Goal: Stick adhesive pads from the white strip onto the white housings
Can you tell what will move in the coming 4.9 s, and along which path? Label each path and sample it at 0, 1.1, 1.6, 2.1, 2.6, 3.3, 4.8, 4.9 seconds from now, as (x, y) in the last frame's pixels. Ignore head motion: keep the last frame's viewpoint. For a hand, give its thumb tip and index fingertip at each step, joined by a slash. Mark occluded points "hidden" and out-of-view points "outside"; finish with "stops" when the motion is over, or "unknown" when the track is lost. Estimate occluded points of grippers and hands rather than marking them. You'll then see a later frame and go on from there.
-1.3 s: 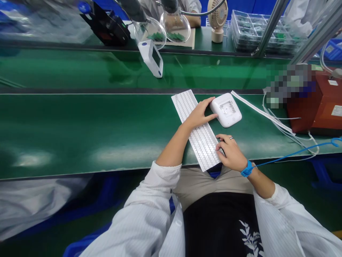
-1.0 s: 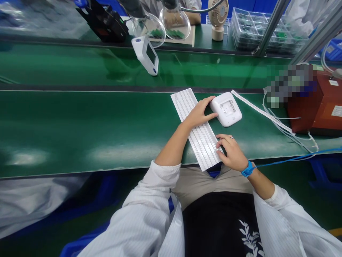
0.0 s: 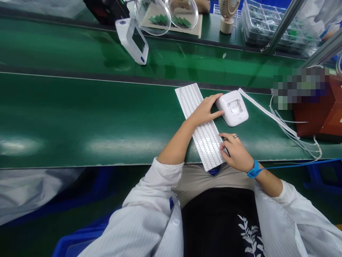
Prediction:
right hand: (223, 151)/(220, 152) (222, 151)/(221, 152) (236, 122)/(236, 123) (234, 123)/(234, 125) (235, 123)/(235, 125) (235, 122)/(237, 123) (222, 150)/(219, 153) (222, 150)/(219, 153)

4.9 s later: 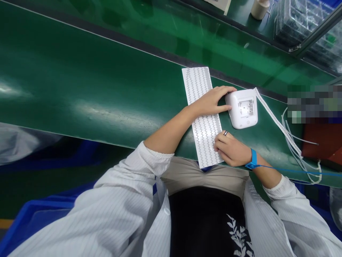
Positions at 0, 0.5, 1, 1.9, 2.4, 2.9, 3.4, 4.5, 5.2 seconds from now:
white plastic housing: (242, 109) (242, 108) (242, 108) (242, 108) (241, 110) (242, 121) (241, 122) (241, 121) (244, 115)
left hand: (234, 110)/(238, 92) (234, 110)/(239, 92) (234, 110)/(239, 92) (233, 110)/(238, 91) (233, 109)/(236, 96) (233, 121)/(237, 109) (234, 121)/(236, 110) (233, 121)/(237, 109) (234, 114)/(236, 108)
right hand: (220, 151)/(216, 154) (221, 152)/(217, 154) (219, 151)/(217, 153) (219, 150)/(217, 153) (227, 141)/(227, 144) (243, 115)/(243, 117) (242, 116)/(241, 118) (244, 114)/(246, 115) (234, 132)/(231, 131)

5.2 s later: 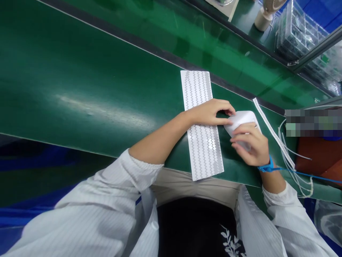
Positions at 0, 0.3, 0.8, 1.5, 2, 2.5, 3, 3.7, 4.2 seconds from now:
white plastic housing: (242, 126) (243, 130) (243, 130) (243, 130) (243, 130) (243, 130) (241, 133) (238, 140) (238, 140)
left hand: (232, 125)/(235, 118) (227, 113)/(229, 111) (222, 101)/(223, 102) (222, 102)/(223, 103) (223, 103)/(224, 103) (226, 105)/(231, 102) (234, 124)/(237, 116) (232, 135)/(234, 126) (232, 134)/(234, 126)
right hand: (232, 145)/(229, 144) (216, 159)/(216, 160) (214, 155)/(212, 155) (215, 154)/(213, 155) (214, 154)/(212, 152) (213, 154)/(212, 156) (253, 121)/(253, 125) (243, 128)/(241, 131) (241, 128)/(241, 130)

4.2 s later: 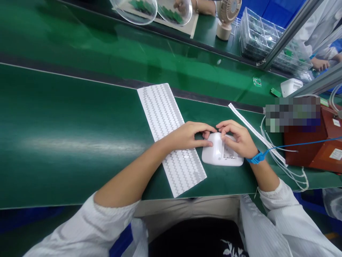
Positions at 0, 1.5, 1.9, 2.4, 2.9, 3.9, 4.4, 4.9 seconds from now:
white plastic housing: (222, 149) (224, 148) (218, 139) (218, 142) (211, 137) (214, 135) stops
left hand: (213, 145)/(216, 135) (212, 162)/(226, 124) (202, 128)/(207, 124) (211, 148)/(216, 124) (203, 130)/(208, 119) (207, 126)/(212, 114) stops
right hand: (221, 137)/(222, 139) (218, 134)/(215, 115) (223, 122)/(218, 119) (219, 125)/(216, 121) (223, 125)/(220, 118) (216, 148)/(205, 145) (200, 171)/(194, 172) (198, 172)/(194, 170)

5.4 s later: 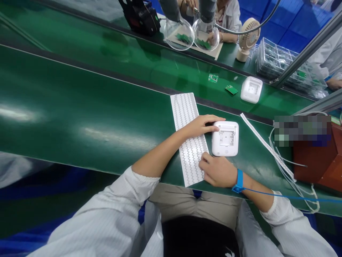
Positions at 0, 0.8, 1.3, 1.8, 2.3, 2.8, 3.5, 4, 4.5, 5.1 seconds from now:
right hand: (204, 173)/(202, 168) (201, 174)/(201, 169) (229, 160)/(229, 160) (234, 158)/(233, 159) (234, 156)/(233, 158) (234, 156)/(233, 158) (234, 156)/(233, 157) (234, 156)/(233, 157) (234, 157)/(234, 156) (235, 152)/(237, 148)

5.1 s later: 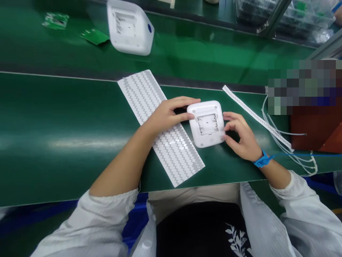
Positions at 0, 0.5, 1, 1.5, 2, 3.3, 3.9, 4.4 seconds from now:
white plastic housing: (207, 124) (220, 133) (212, 133) (207, 137) (203, 143) (186, 2) hidden hidden
left hand: (198, 117)/(200, 103) (198, 117)/(199, 102) (199, 120)/(198, 95) (200, 136)/(198, 91) (198, 134)/(193, 90) (187, 102)/(192, 98) (169, 93)/(173, 76) (167, 98)/(184, 83)
right hand: (223, 137)/(224, 132) (219, 139)/(217, 112) (219, 131)/(217, 108) (214, 104)/(214, 111) (215, 99)/(213, 104) (185, 36)/(194, 19) (179, 75)/(184, 61) (180, 94)/(182, 77)

